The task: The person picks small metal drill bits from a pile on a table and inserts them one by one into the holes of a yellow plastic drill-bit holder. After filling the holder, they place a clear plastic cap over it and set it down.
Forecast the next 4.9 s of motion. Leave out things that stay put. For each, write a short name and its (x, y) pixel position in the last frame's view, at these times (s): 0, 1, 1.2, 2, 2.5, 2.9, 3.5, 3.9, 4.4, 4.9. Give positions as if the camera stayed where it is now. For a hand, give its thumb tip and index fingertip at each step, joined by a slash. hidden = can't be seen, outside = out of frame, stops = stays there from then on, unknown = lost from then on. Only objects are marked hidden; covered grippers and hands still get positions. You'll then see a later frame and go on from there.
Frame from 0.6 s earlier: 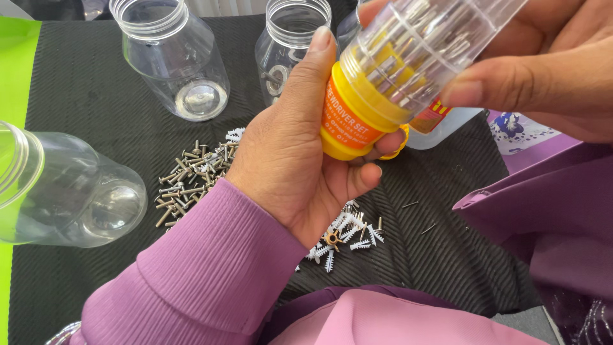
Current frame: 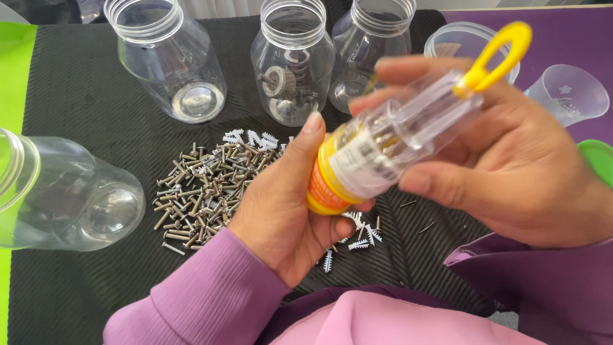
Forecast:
yellow screwdriver set case with clear cap: (393, 139) (373, 178) (377, 185) (391, 201) (456, 149) (461, 136) (393, 186) (409, 173) (477, 144) (475, 153)
left hand: (307, 119)/(369, 150) (302, 161)/(345, 181) (297, 172)/(338, 185) (309, 171)/(344, 193) (192, 115)/(191, 121) (194, 146)/(193, 150) (225, 156)/(227, 159) (323, 225)/(325, 194) (331, 234)/(330, 191) (331, 234)/(331, 190)
right hand: (418, 187)/(397, 77) (358, 224)/(367, 150) (355, 230)/(368, 159) (369, 239)/(378, 166) (438, 157)/(459, 131) (441, 146)/(475, 120) (438, 207)/(428, 167) (416, 191)/(429, 154) (460, 163)/(482, 140) (457, 171)/(486, 150)

